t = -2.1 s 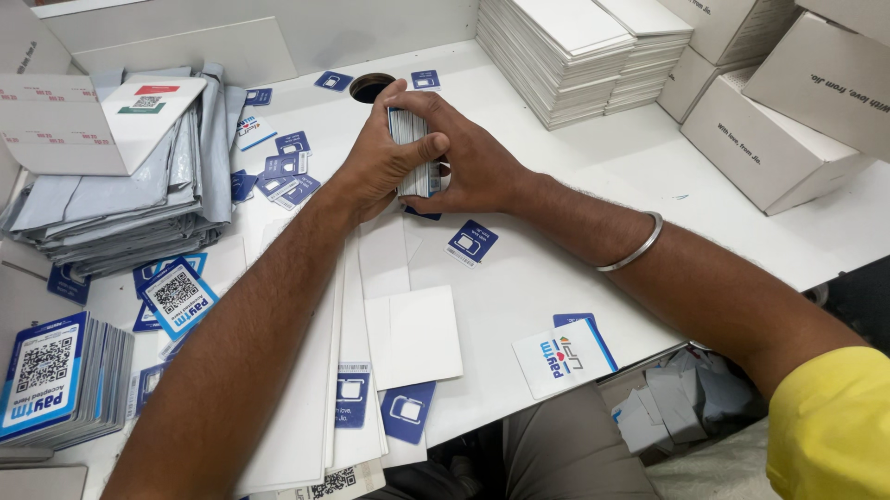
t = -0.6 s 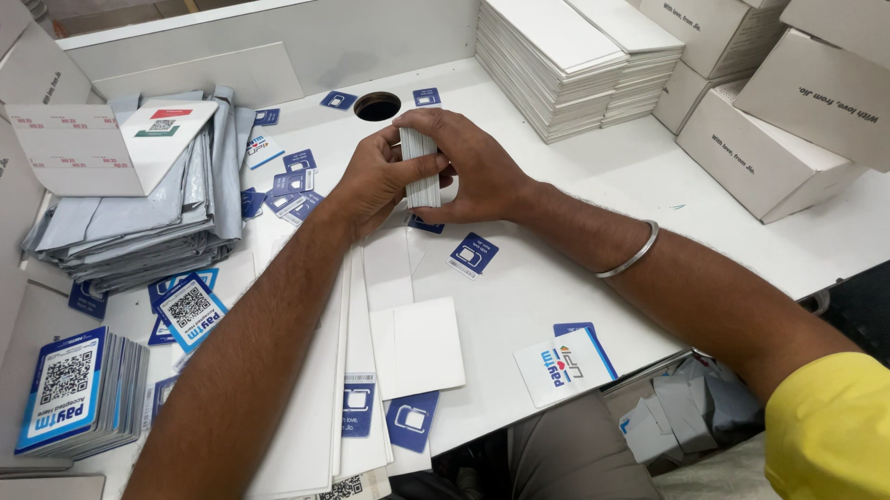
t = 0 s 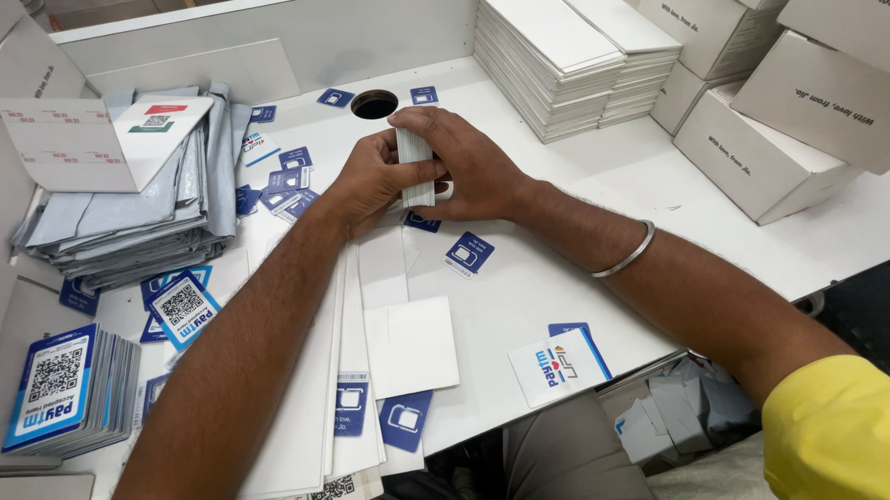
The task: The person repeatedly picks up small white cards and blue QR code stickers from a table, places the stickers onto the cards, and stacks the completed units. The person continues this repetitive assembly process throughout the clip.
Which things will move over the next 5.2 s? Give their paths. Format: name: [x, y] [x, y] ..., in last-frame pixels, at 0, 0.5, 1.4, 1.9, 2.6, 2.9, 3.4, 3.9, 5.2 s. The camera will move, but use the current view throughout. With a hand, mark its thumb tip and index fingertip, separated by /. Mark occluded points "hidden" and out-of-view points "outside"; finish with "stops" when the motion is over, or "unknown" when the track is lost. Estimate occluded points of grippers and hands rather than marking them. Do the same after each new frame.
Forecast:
left hand: [440, 166]/[433, 145] [439, 171]/[428, 141] [440, 175]/[436, 150] [423, 144]/[402, 107] [440, 169]/[426, 139] [441, 170]/[421, 136] [431, 145]/[393, 111] [433, 164]/[412, 117] [442, 162]/[389, 107]
right hand: [416, 211]/[393, 121] [411, 213]/[393, 120] [406, 217]/[384, 135] [410, 202]/[397, 129] [414, 208]/[391, 140] [413, 206]/[396, 133] [415, 197]/[410, 136] [410, 207]/[395, 133] [420, 197]/[412, 140]

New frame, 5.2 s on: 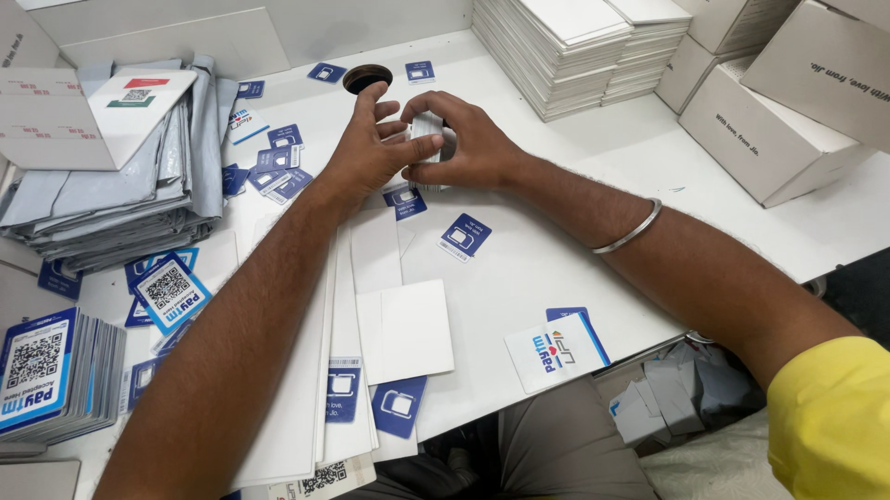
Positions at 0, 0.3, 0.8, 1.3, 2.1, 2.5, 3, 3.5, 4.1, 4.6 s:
left hand: [437, 142]/[381, 85] [430, 155]/[406, 101] [430, 136]/[370, 85] [429, 156]/[403, 92] [428, 152]/[397, 93] [429, 135]/[377, 89] [424, 152]/[396, 98] [429, 129]/[388, 96] [424, 154]/[406, 103] [425, 127]/[395, 104]
right hand: [414, 180]/[405, 119] [409, 197]/[385, 132] [414, 178]/[410, 125] [405, 199]/[381, 130] [409, 192]/[384, 131] [412, 177]/[403, 118] [411, 190]/[387, 131] [414, 177]/[405, 118] [412, 193]/[384, 134] [416, 177]/[407, 119]

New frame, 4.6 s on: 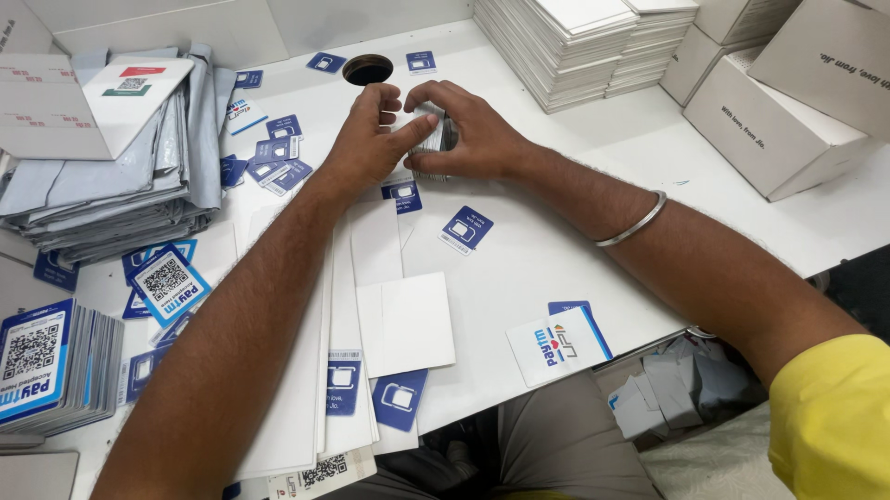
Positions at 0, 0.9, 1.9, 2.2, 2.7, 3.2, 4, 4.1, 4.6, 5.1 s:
right hand: [418, 168]/[410, 108] [413, 169]/[403, 102] [410, 175]/[399, 105] [414, 180]/[392, 114] [413, 171]/[398, 106] [415, 176]/[396, 113] [415, 176]/[397, 107] [418, 175]/[396, 107] [419, 170]/[403, 102] [417, 174]/[401, 111]

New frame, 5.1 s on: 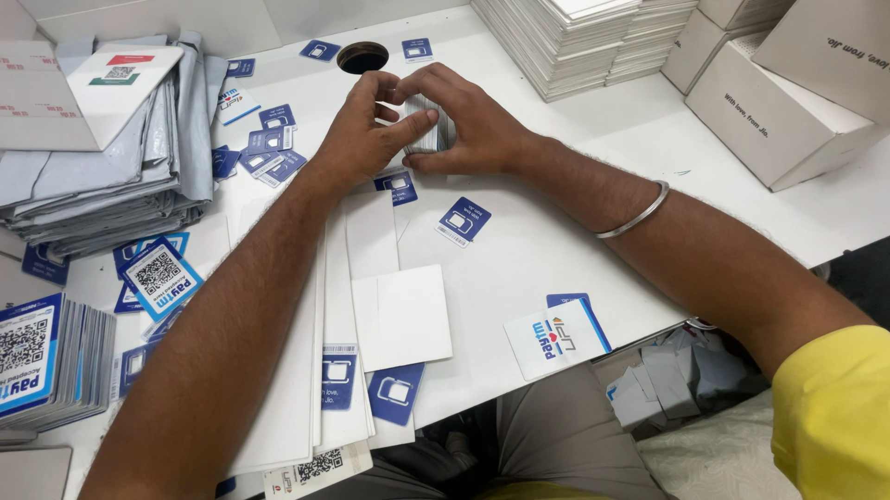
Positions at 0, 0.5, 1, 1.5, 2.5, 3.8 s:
stack of small white cards: [426, 126] [412, 135] stops
left hand: [431, 117]/[405, 87] [428, 134]/[426, 112] [434, 135]/[427, 111] [432, 137]/[423, 106] [432, 136]/[418, 113] [430, 135]/[418, 112]
right hand: [413, 166]/[397, 101] [406, 182]/[378, 120] [404, 181]/[374, 88] [404, 176]/[375, 93] [409, 176]/[368, 101] [406, 177]/[371, 101]

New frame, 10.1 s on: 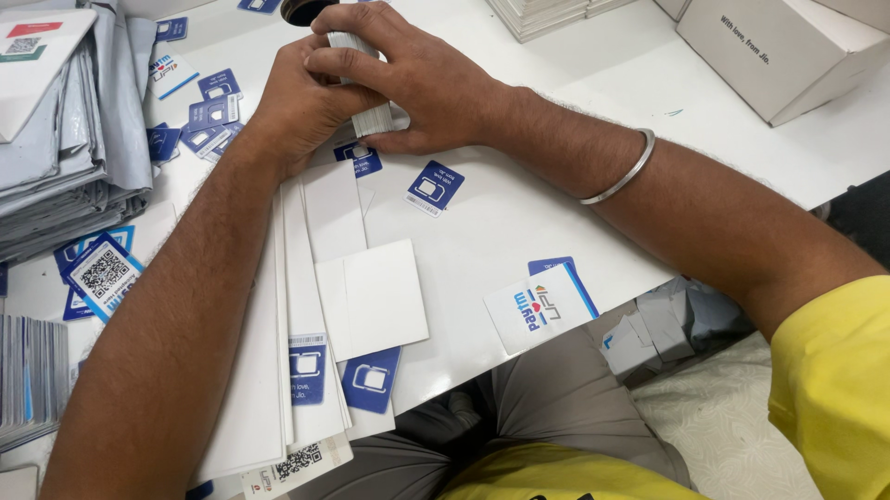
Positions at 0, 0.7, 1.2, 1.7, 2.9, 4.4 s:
stack of small white cards: [366, 92] [362, 87] [363, 89] [361, 86] [355, 104] [355, 72]
left hand: [384, 89]/[364, 64] [384, 86]/[367, 57] [386, 94]/[369, 70] [384, 88]/[368, 59] [380, 104]/[373, 83] [383, 87]/[377, 57]
right hand: [366, 140]/[310, 66] [366, 141]/[305, 63] [367, 142]/[310, 46] [358, 143]/[316, 33] [360, 162]/[303, 39] [355, 131]/[302, 2]

